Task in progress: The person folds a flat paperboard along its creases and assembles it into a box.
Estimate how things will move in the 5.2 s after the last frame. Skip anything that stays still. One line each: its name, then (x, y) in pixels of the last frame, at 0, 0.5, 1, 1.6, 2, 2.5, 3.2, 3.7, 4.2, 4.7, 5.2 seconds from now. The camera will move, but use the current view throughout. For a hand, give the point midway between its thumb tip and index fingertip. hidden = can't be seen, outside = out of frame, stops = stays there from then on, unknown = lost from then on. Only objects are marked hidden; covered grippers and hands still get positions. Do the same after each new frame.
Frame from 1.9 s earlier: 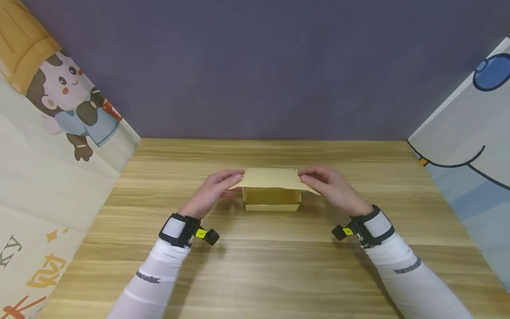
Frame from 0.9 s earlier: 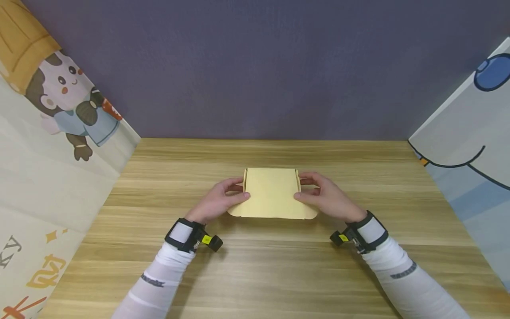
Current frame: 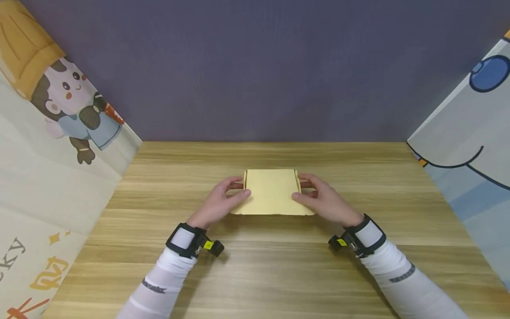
left hand: (249, 186) (246, 181) (242, 176) (237, 176) (238, 178) (248, 187) (245, 177) stops
right hand: (299, 186) (301, 181) (301, 177) (301, 186) (301, 186) (303, 177) (302, 170) (304, 169) (305, 172) stops

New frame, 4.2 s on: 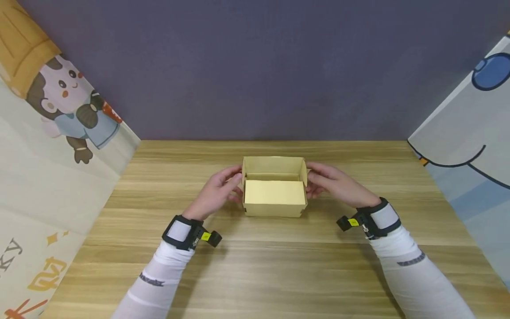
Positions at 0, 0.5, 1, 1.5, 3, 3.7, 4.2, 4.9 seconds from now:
left hand: (244, 172) (245, 172) (245, 174) (245, 176) (252, 191) (250, 187) (245, 176) (245, 178)
right hand: (305, 172) (308, 170) (307, 173) (306, 174) (305, 183) (297, 190) (300, 181) (305, 176)

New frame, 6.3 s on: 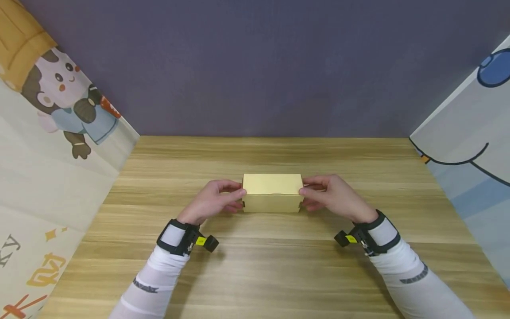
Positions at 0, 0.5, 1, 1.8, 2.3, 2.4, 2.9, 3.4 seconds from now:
tan paperboard box: (273, 193) (274, 192) (275, 179) (273, 184) (273, 189) stops
left hand: (246, 191) (247, 189) (247, 173) (248, 182) stops
right hand: (303, 189) (304, 186) (308, 174) (305, 179) (302, 182) stops

